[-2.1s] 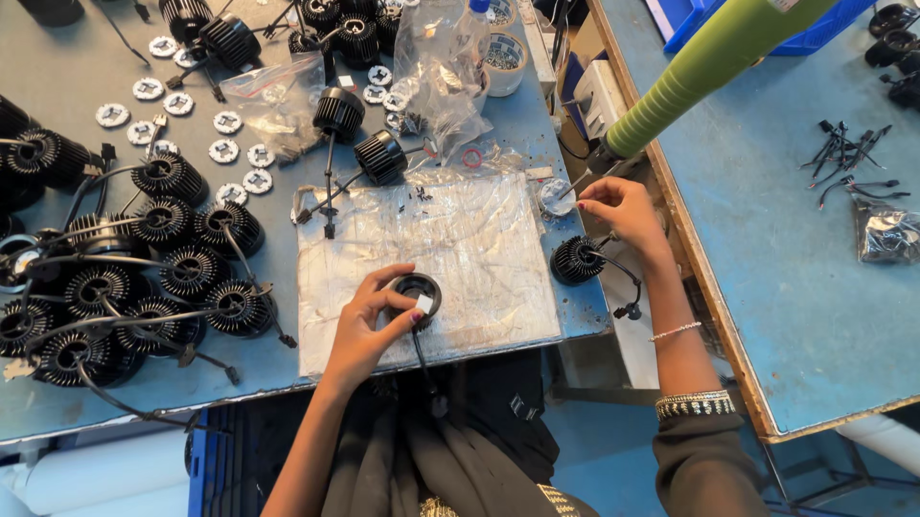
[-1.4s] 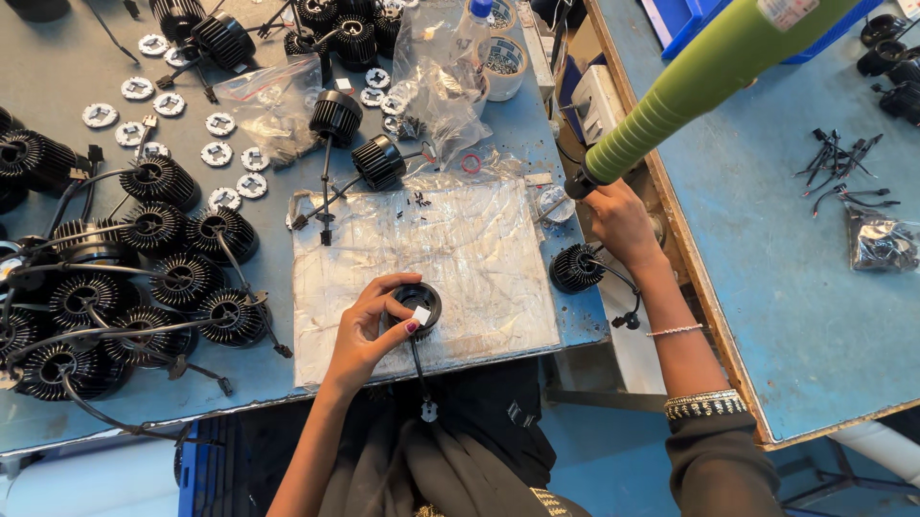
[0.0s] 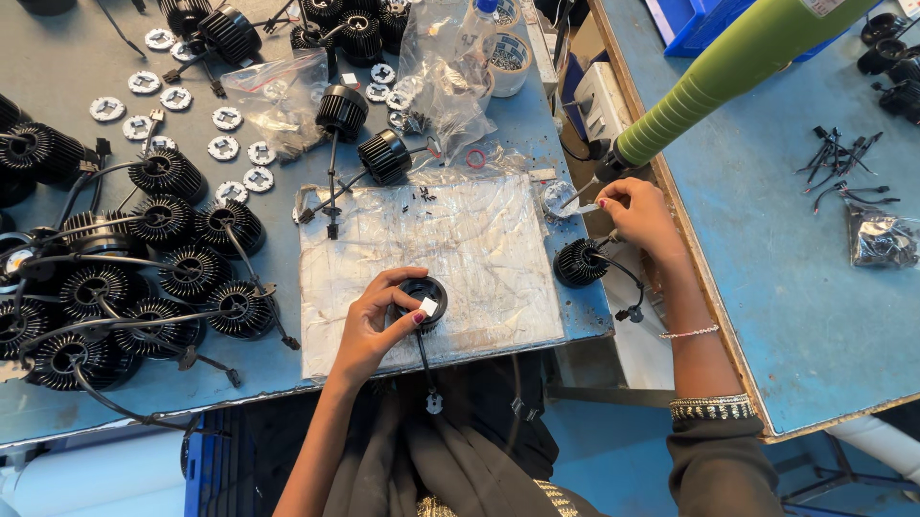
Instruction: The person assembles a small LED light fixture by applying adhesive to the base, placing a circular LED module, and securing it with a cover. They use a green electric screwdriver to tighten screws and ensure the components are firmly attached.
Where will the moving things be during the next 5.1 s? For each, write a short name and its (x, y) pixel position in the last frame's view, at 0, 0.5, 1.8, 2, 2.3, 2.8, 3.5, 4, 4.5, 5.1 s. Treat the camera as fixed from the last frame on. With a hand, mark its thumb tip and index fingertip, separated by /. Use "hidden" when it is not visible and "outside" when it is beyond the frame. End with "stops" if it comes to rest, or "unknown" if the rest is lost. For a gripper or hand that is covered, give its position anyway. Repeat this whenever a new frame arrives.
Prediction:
thin white applicator stick: (584, 210) (571, 205) (578, 213) (582, 210) (587, 198) (585, 193) (550, 268) (460, 320) (458, 325) (460, 327)
right hand: (602, 202)/(601, 199) (593, 205)/(580, 196) (594, 208)/(591, 203) (598, 202)/(598, 192) (606, 194)/(604, 174) (605, 193)/(599, 191) (576, 275)/(569, 264) (479, 333)/(473, 319) (474, 340)/(464, 327) (486, 341)/(468, 329)

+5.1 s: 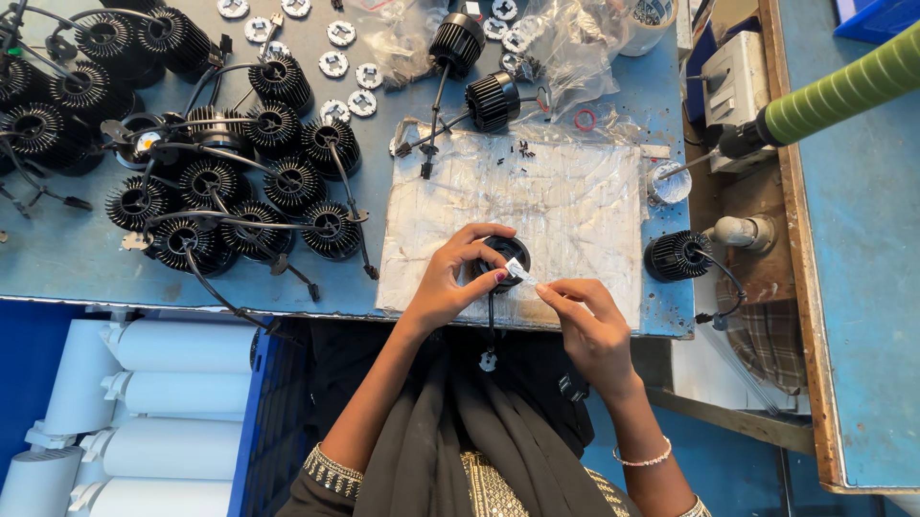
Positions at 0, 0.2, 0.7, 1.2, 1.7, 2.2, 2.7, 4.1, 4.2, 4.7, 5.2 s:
thin white applicator stick: (532, 281) (535, 277) (533, 273) (537, 266) (534, 277) (533, 281) (537, 277) (538, 276) (536, 281) (885, 220) (679, 195)
right hand: (555, 300)/(542, 285) (557, 292)/(551, 279) (555, 286)/(547, 272) (562, 278)/(556, 265) (550, 298)/(547, 284) (547, 302)/(546, 287) (554, 293)/(553, 278) (554, 293)/(555, 279) (551, 299)/(552, 285) (889, 248)/(893, 233) (699, 200)/(697, 184)

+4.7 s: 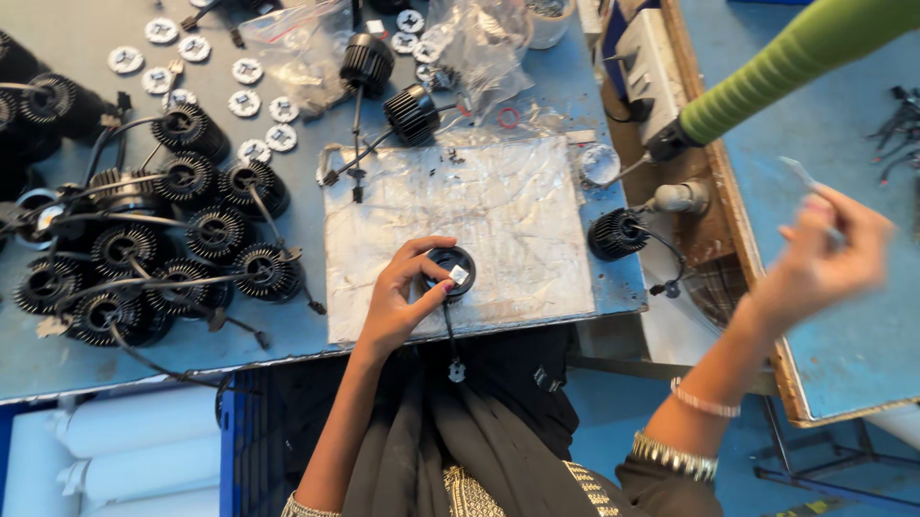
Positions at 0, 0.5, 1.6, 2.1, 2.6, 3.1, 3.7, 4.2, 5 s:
black finned lamp housing with cable: (448, 271) (446, 267) (449, 282) (454, 282) (451, 278) (454, 280) (456, 279) (506, 331) (512, 340)
small square LED chip: (459, 274) (454, 270) (457, 287) (463, 285) (456, 277) (458, 272) (455, 272) (496, 331) (494, 340)
thin white applicator stick: (805, 180) (621, 176) (625, 183) stops
left hand: (447, 289)/(445, 286) (443, 284)/(441, 281) (450, 299)/(448, 296) (452, 299)/(454, 296) (450, 292)/(437, 265) (474, 311)/(457, 276) (477, 306)/(456, 274) (515, 379)/(494, 335) (523, 391)/(494, 350)
right hand: (813, 205)/(814, 190) (640, 179)/(636, 163) (594, 320)/(594, 307) (507, 298)/(500, 282) (474, 276)/(473, 273) (473, 271)/(484, 273) (510, 285)/(510, 282) (500, 364)/(499, 337) (498, 367)/(499, 332)

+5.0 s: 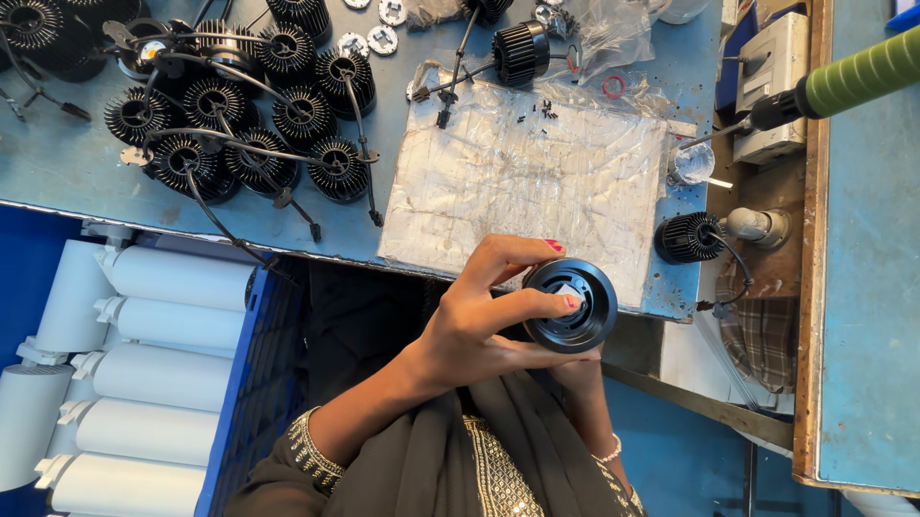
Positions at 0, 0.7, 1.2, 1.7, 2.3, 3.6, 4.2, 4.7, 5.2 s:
black finned lamp housing with cable: (568, 306) (559, 307) (527, 262) stops
small square LED chip: (569, 297) (561, 299) (525, 258) stops
left hand: (580, 355)/(570, 306) (569, 347)/(560, 306) (539, 293)/(528, 259) (535, 300)/(530, 263) (531, 296)/(525, 265) (527, 298)/(522, 263) (517, 298)/(509, 261) (514, 295)/(514, 263) (499, 301)/(515, 267)
right hand: (534, 329)/(544, 296) (543, 326)/(545, 307) (567, 287)/(568, 268) (553, 288)/(540, 263) (562, 297)/(533, 264) (558, 296)/(531, 268) (559, 300)/(531, 265) (558, 301)/(533, 268) (562, 300)/(536, 271)

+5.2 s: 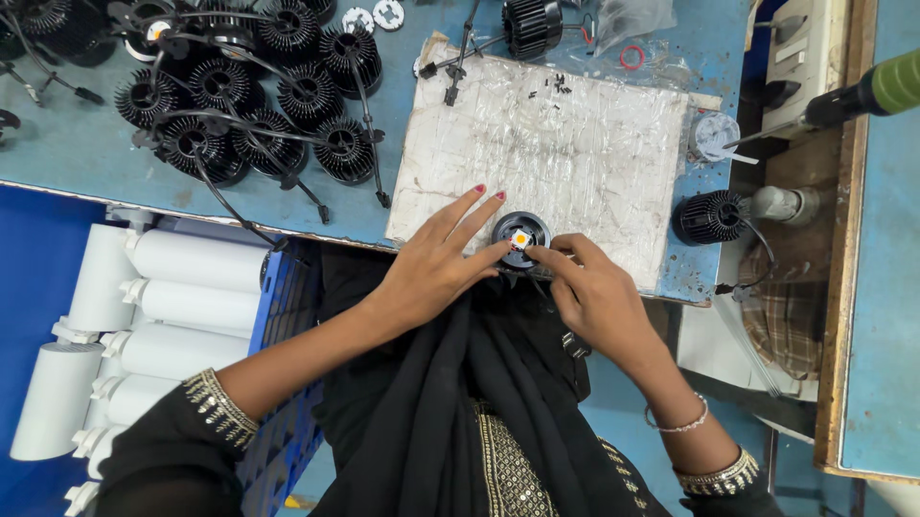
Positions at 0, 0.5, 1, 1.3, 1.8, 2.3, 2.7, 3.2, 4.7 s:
left hand: (494, 279)/(509, 243) (498, 271)/(504, 238) (496, 271)/(501, 238) (497, 268)/(503, 235) (494, 268)/(502, 234) (495, 270)/(503, 240) (483, 263)/(505, 241) (487, 262)/(502, 247) (492, 268)/(508, 235)

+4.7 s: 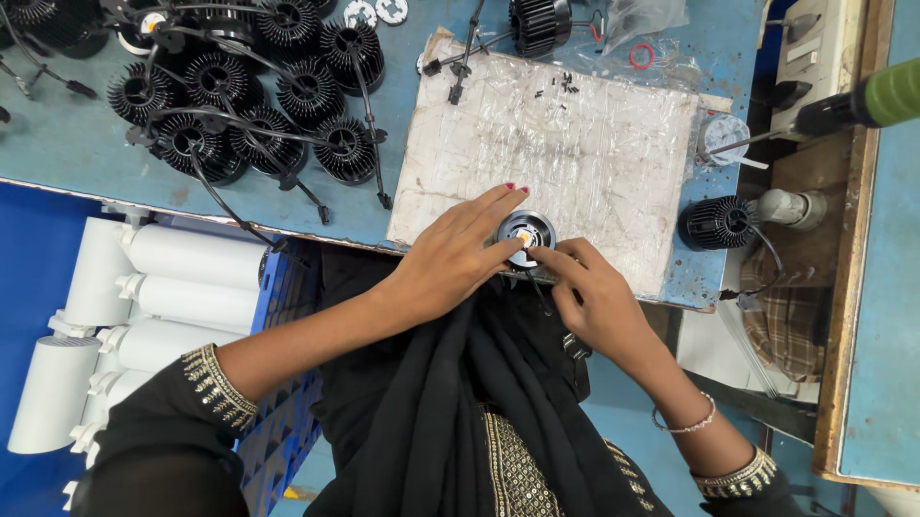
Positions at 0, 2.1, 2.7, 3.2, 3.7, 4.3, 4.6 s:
black finned lamp housing with cable: (526, 240) (508, 263) stops
small square LED chip: (525, 238) (512, 261) (516, 268) stops
round white LED cover: hidden hidden (569, 242) (569, 245) (570, 244) (515, 273) (514, 269)
left hand: (500, 270)/(517, 238) (500, 292)/(515, 231) (506, 297)/(521, 239) stops

